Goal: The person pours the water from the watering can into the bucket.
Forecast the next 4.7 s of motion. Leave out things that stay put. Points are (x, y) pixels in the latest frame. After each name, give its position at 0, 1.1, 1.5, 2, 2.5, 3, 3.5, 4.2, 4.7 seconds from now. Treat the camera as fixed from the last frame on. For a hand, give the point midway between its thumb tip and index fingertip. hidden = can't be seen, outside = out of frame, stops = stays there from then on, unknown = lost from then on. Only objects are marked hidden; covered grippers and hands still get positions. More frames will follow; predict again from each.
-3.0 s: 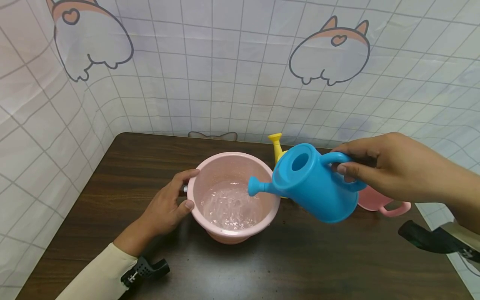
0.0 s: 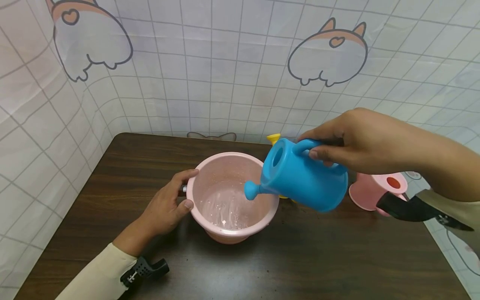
blue watering can: (305, 176) (295, 172) (294, 171) (297, 172) (299, 170) (302, 171) (310, 180) (316, 192) (327, 200)
right hand: (301, 152) (280, 145) (281, 146) (286, 147) (286, 145) (296, 147) (326, 165) (346, 194) (359, 203)

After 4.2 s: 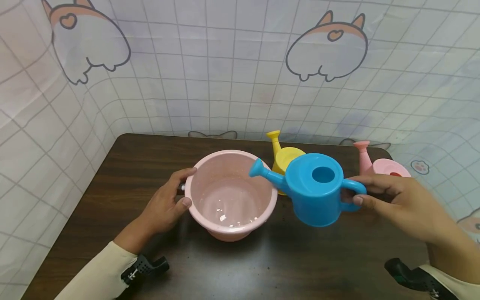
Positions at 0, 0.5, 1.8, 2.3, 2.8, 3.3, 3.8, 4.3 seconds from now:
blue watering can: (315, 189) (327, 195) (340, 167) (334, 168) stops
pink watering can: (385, 171) (385, 171) (385, 171) (385, 171) (385, 171) (385, 171) (385, 171) (382, 181)
right hand: (344, 190) (358, 200) (351, 176) (342, 177) (339, 182) (384, 183) (401, 194) (391, 198)

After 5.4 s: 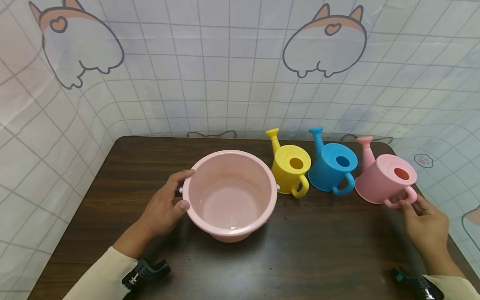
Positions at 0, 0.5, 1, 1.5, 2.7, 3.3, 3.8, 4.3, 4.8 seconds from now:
pink watering can: (385, 179) (398, 170) (392, 167) (368, 171) (314, 197) (312, 194) (311, 191) (311, 189) (311, 187)
right hand: (397, 192) (413, 185) (414, 179) (399, 183) (350, 202) (349, 193) (348, 185) (348, 182) (347, 176)

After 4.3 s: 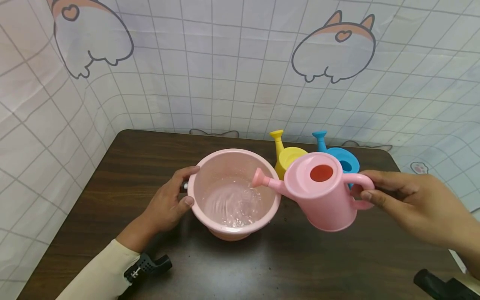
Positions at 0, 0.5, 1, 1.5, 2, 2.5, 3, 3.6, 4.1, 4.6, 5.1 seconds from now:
pink watering can: (321, 192) (321, 190) (321, 189) (320, 189) (320, 187) (321, 187) (321, 187) (321, 186) (321, 185) (322, 182) (324, 177)
right hand: (353, 186) (353, 181) (351, 180) (350, 178) (349, 176) (349, 176) (348, 175) (348, 174) (347, 173) (347, 169) (348, 164)

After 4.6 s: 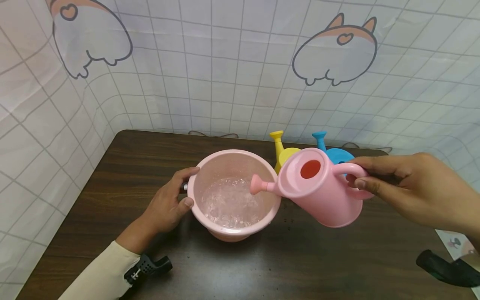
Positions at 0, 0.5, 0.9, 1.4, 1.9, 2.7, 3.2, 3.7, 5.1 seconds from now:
pink watering can: (321, 187) (323, 182) (321, 187) (319, 190) (320, 190) (328, 199) stops
right hand: (346, 175) (347, 170) (346, 173) (346, 176) (347, 176) (354, 185) stops

